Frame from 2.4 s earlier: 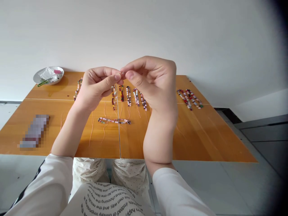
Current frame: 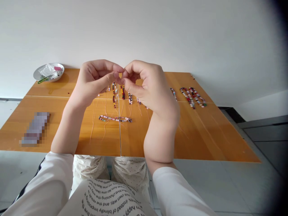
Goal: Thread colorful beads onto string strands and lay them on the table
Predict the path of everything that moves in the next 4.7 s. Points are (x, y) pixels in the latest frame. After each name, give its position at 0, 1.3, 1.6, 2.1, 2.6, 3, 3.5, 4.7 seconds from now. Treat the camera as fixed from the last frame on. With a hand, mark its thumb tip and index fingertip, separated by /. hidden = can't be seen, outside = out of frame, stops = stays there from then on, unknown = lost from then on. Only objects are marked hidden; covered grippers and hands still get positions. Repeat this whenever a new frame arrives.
thin pink string: (122, 74) (121, 67) (121, 66) (118, 69) (118, 69) (115, 69) (115, 68) (121, 62)
left hand: (124, 74)/(123, 72) (121, 67)/(123, 78) (118, 66)/(122, 77) (120, 71)/(116, 80) (114, 69)/(111, 78) (108, 65)/(102, 71) (105, 64)/(98, 72) (122, 65)/(118, 69)
right hand: (110, 85)/(125, 85) (123, 64)/(125, 72) (123, 63)/(123, 69) (118, 66)/(119, 73) (120, 62)/(122, 69) (121, 63)/(123, 70) (122, 62)/(125, 70) (120, 58)/(118, 65)

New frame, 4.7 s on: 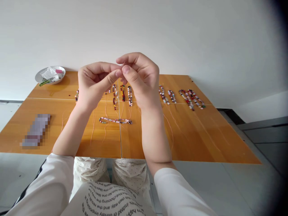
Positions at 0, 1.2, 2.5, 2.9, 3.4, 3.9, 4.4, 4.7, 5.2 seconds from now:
left hand: (123, 69)/(119, 73) (122, 67)/(118, 70) (123, 64)/(120, 74) (123, 66)/(122, 74) (125, 69)/(117, 75) (121, 66)/(114, 74) (120, 67)/(113, 73) (110, 66)/(107, 70) (106, 69)/(104, 76)
right hand: (122, 64)/(119, 69) (120, 76)/(120, 72) (122, 62)/(122, 70) (122, 62)/(122, 69) (119, 64)/(120, 71) (129, 61)/(120, 66) (127, 62)/(123, 69) (128, 62)/(126, 68) (141, 61)/(136, 71)

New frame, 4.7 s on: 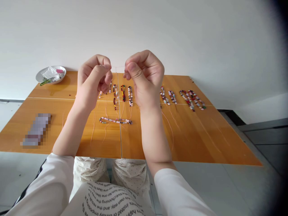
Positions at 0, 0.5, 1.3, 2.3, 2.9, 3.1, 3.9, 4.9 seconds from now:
thin pink string: (117, 68) (121, 68) (125, 73) (127, 77) (127, 75) (127, 76) (127, 79) (128, 72)
left hand: (111, 66)/(108, 70) (108, 69)/(105, 76) (119, 61)/(115, 75) (132, 80)/(126, 82) (129, 74)/(126, 77) (127, 74)/(126, 78) (130, 84)/(124, 79) (132, 79)/(125, 75)
right hand: (129, 62)/(127, 69) (142, 61)/(137, 71) (131, 70)/(132, 80) (128, 72)/(125, 77) (133, 66)/(126, 79) (129, 75)/(126, 81) (120, 83)/(131, 83) (128, 67)/(131, 76)

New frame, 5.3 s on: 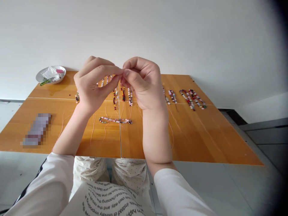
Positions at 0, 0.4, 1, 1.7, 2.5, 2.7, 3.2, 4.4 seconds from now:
thin pink string: (123, 71) (120, 71) (115, 70) (114, 68) (123, 66) (124, 68) (124, 73) (125, 73)
left hand: (121, 72)/(117, 74) (125, 73)/(118, 75) (120, 68)/(113, 71) (120, 64)/(111, 71) (113, 59)/(107, 69) (114, 60)/(108, 70) (115, 58)/(106, 71) (128, 75)/(123, 78)
right hand: (121, 64)/(122, 75) (117, 69)/(122, 75) (112, 68)/(114, 69) (113, 72)/(116, 64) (133, 60)/(141, 59) (136, 60)/(146, 60) (133, 67)/(145, 67) (125, 65)/(135, 70)

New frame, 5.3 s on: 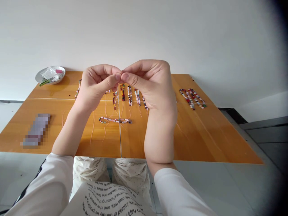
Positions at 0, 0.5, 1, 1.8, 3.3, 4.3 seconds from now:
thin pink string: (122, 74) (119, 69) (130, 58) (139, 59) (140, 53) (139, 56)
left hand: (127, 74)/(120, 79) (122, 70)/(119, 67) (124, 54)/(122, 45) (141, 68)/(142, 63) (137, 55)/(143, 53) (146, 55)/(135, 63)
right hand: (120, 75)/(120, 77) (115, 70)/(121, 77) (133, 54)/(131, 67) (144, 46)/(138, 61) (146, 38)/(130, 63) (147, 33)/(135, 66)

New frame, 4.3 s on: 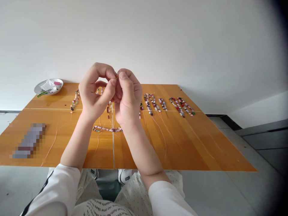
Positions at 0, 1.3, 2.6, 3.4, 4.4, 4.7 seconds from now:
thin pink string: (117, 77) (116, 75) (121, 80) stops
left hand: (120, 77)/(114, 82) (110, 68)/(106, 77) (122, 78)/(119, 80) (122, 78)/(118, 82) (125, 82)/(121, 83) (124, 80)/(123, 79)
right hand: (119, 62)/(117, 83) (125, 65)/(118, 80) (120, 78)/(124, 85) (124, 72)/(120, 81) (118, 86)/(124, 89) (121, 79)/(123, 87)

